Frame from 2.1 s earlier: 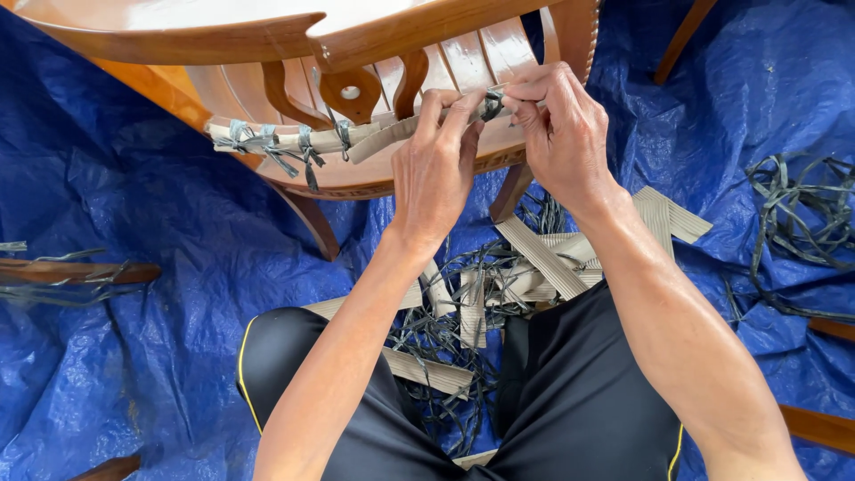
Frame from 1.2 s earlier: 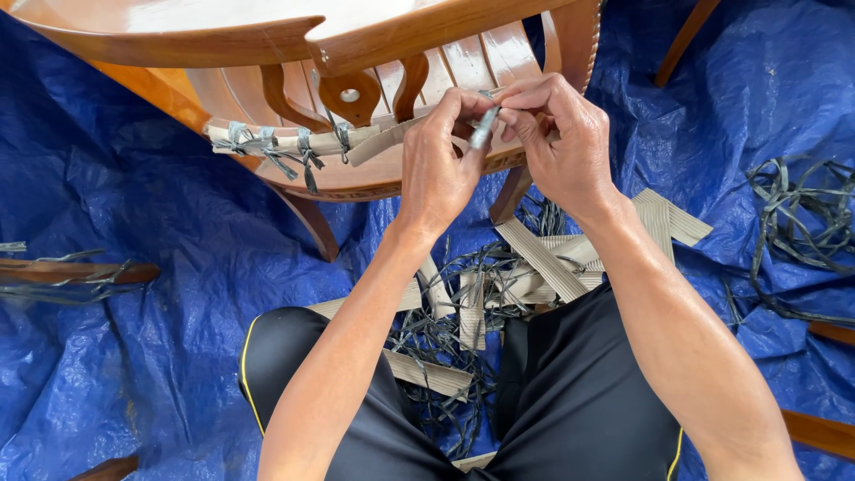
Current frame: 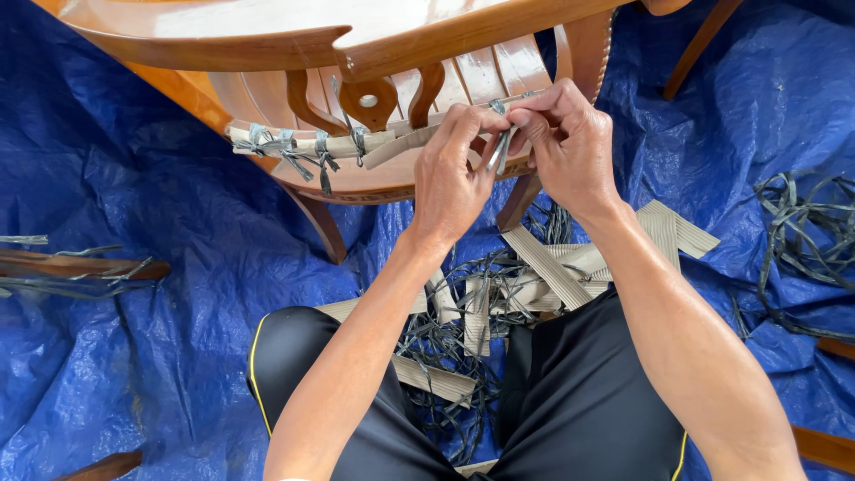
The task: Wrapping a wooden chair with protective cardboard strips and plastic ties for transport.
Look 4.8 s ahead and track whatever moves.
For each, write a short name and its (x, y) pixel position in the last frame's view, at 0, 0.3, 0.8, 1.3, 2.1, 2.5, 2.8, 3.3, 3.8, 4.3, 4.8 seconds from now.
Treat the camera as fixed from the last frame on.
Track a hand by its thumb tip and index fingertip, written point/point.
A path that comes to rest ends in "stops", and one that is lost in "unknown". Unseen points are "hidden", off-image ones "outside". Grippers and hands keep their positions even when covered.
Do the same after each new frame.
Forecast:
grey-green plastic tie: (504, 132) (493, 131) (492, 132) (492, 128) (490, 130) (500, 115) stops
left hand: (501, 139)/(498, 123) (498, 143)/(494, 121) (506, 142)/(498, 123) (493, 136)/(489, 125) (498, 143)/(493, 117) (494, 130)/(495, 119) (499, 129)/(492, 132) (487, 118)/(490, 141) (486, 148)/(487, 166) (474, 136)/(479, 135) (481, 154)/(481, 153)
right hand: (515, 111)/(520, 115) (504, 119)/(513, 116) (501, 120)/(510, 113) (506, 119)/(505, 111) (500, 116)/(518, 118) (512, 137)/(513, 126) (513, 134)/(514, 125) (515, 127)/(506, 121) (535, 87)/(531, 82) (529, 85)/(531, 84) (528, 86)/(533, 85)

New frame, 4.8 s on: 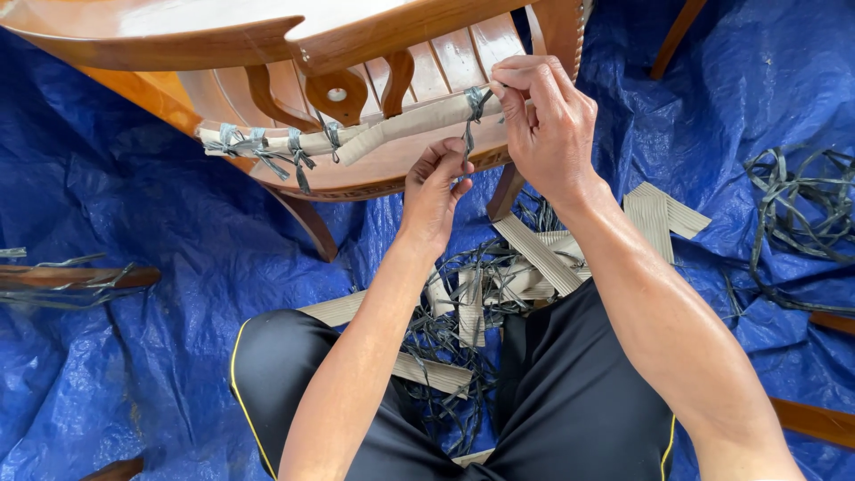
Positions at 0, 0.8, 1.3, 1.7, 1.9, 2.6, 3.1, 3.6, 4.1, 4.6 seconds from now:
grey-green plastic tie: (476, 106) (482, 106) (482, 105) (479, 104) (482, 105) (493, 115) (492, 111) (493, 100) (485, 96) (488, 105)
left hand: (459, 150)/(459, 149) (465, 134)/(476, 140) (470, 152)/(477, 164) (480, 155)/(481, 172) (478, 150)/(481, 170) (485, 115)/(487, 106) (486, 116)/(484, 109) (489, 116)/(486, 112) (486, 115)/(486, 108) (476, 127)/(483, 110)
right hand: (497, 80)/(502, 80) (500, 70)/(508, 73) (518, 93)/(530, 89) (484, 142)/(477, 120) (486, 147)/(478, 126) (510, 138)/(498, 121) (503, 114)/(509, 113) (499, 113)/(503, 115) (488, 122)/(487, 114) (493, 121)/(490, 121)

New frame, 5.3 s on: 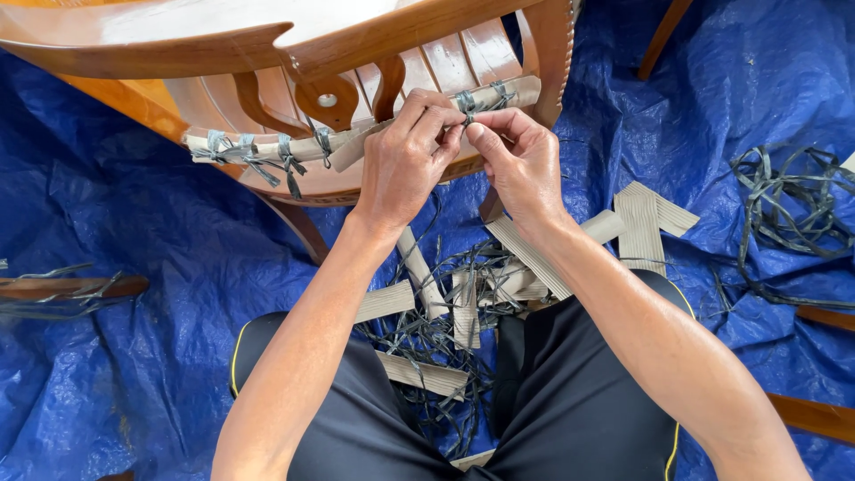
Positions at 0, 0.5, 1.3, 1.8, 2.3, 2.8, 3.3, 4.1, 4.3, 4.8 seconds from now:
grey-green plastic tie: hidden hidden hidden hidden hidden hidden hidden (457, 259) (452, 258) (441, 250)
left hand: (456, 127)/(456, 121) (453, 126)/(448, 125) (459, 141)/(476, 115) (449, 135)/(471, 109) (450, 126)/(468, 108) (450, 190)/(450, 183) (439, 311)/(428, 295) (448, 269)/(444, 260) (446, 262)/(440, 256) (429, 261)/(434, 250)
right hand: (469, 129)/(468, 127) (478, 133)/(483, 139) (482, 140)/(489, 146) (487, 138)/(492, 147) (493, 136)/(500, 147) (515, 152)/(518, 175) (466, 230)/(480, 227) (482, 252)/(470, 232) (474, 266)/(468, 238) (454, 246)/(461, 244)

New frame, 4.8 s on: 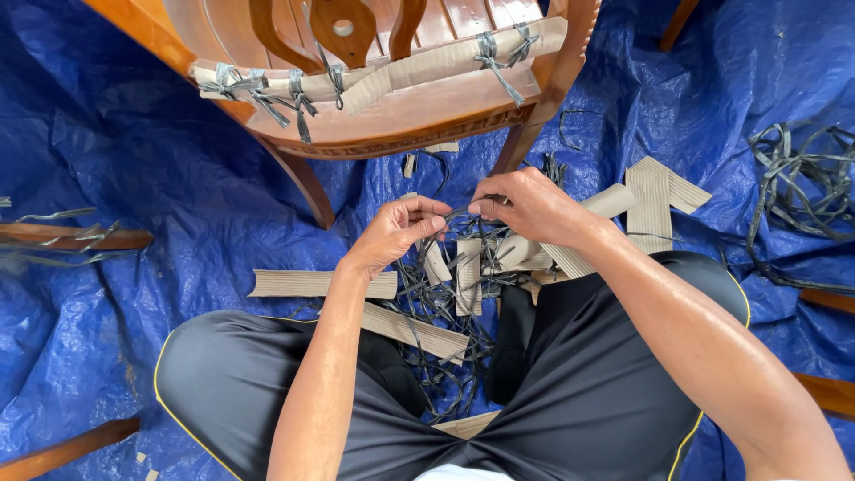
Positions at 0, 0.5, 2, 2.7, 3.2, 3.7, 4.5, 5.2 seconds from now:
grey-green plastic tie: (457, 212) (450, 118) (447, 24) (450, 44) (478, 96) (482, 86) (455, 66) (452, 64)
left hand: (444, 223)/(449, 213) (416, 198)/(413, 183) (459, 57)/(440, 22) (447, 115)/(451, 99) (453, 94)/(453, 73) (465, 92)/(461, 74) (455, 82)/(458, 65) (426, 51)/(429, 27)
right hand: (471, 208)/(478, 206) (510, 135)/(492, 146) (450, 100)/(442, 109) (459, 0)/(445, 24) (510, 73)/(505, 113) (455, 95)/(454, 65) (454, 93)/(458, 97) (454, 104)/(450, 122)

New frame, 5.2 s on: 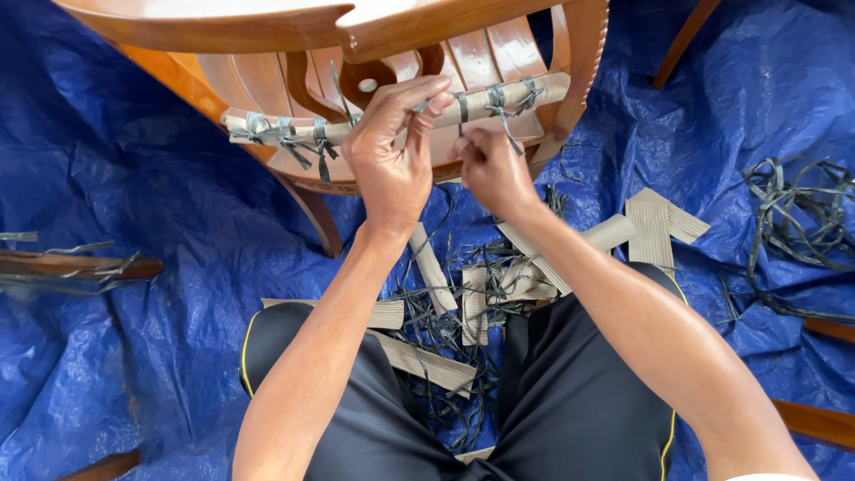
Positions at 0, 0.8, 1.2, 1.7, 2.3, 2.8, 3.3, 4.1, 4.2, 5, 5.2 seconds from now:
grey-green plastic tie: (461, 108) (458, 106) (459, 106) (461, 128) (450, 178) (424, 143) (454, 124) (479, 149) (480, 149) (450, 128) (460, 116)
left hand: (440, 101)/(444, 82) (372, 87)/(380, 83) (402, 98)/(405, 85) (458, 133)/(459, 118) (434, 138)/(424, 130) (434, 160)/(449, 158) (448, 176)/(455, 184) (469, 84)/(444, 53) (472, 82)/(452, 61) (445, 132)/(452, 121) (448, 142)/(454, 128)
right hand: (460, 141)/(456, 157) (480, 133)/(473, 143) (469, 163)/(464, 168) (479, 192)/(476, 194) (495, 222)/(489, 227) (474, 209)/(462, 203) (450, 138)/(439, 145) (463, 122)/(457, 131) (462, 121)/(457, 131) (473, 107)/(469, 129) (469, 39)/(455, 62)

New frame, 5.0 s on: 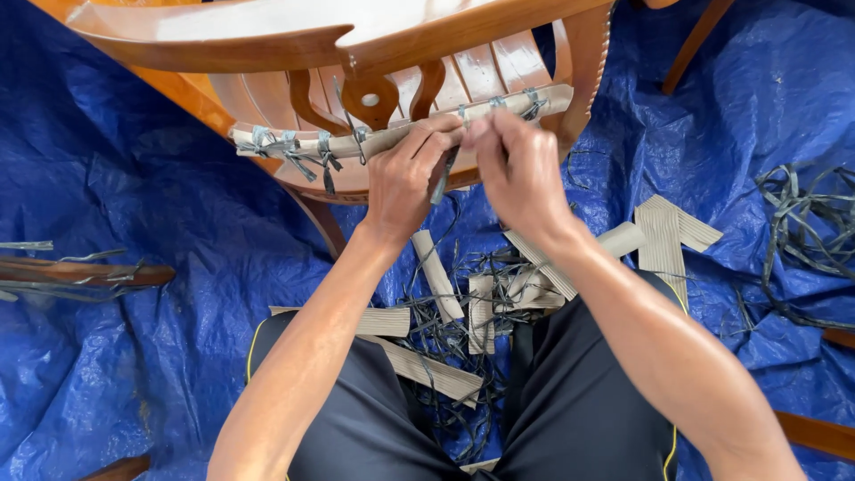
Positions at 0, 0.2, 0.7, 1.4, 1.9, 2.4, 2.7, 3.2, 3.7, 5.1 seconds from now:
grey-green plastic tie: (456, 140) (466, 128) (474, 124) (482, 150) (467, 134) (458, 136) (461, 128) (464, 121) (461, 125) (474, 107)
left hand: (451, 144)/(457, 133) (454, 154)/(460, 140) (467, 149)/(466, 133) (465, 153)/(467, 128) (471, 164)/(461, 159) (466, 160)/(464, 162) (462, 158)/(463, 158) (453, 168)/(453, 174) (454, 181)/(449, 190) (453, 127)/(447, 88)
right hand: (478, 120)/(474, 141) (475, 54)/(462, 76) (519, 110)/(508, 145) (469, 145)/(461, 142) (475, 169)/(476, 174) (481, 176)/(481, 174) (476, 159)/(459, 138) (474, 55)/(468, 50) (464, 55)/(471, 46) (469, 111)/(474, 124)

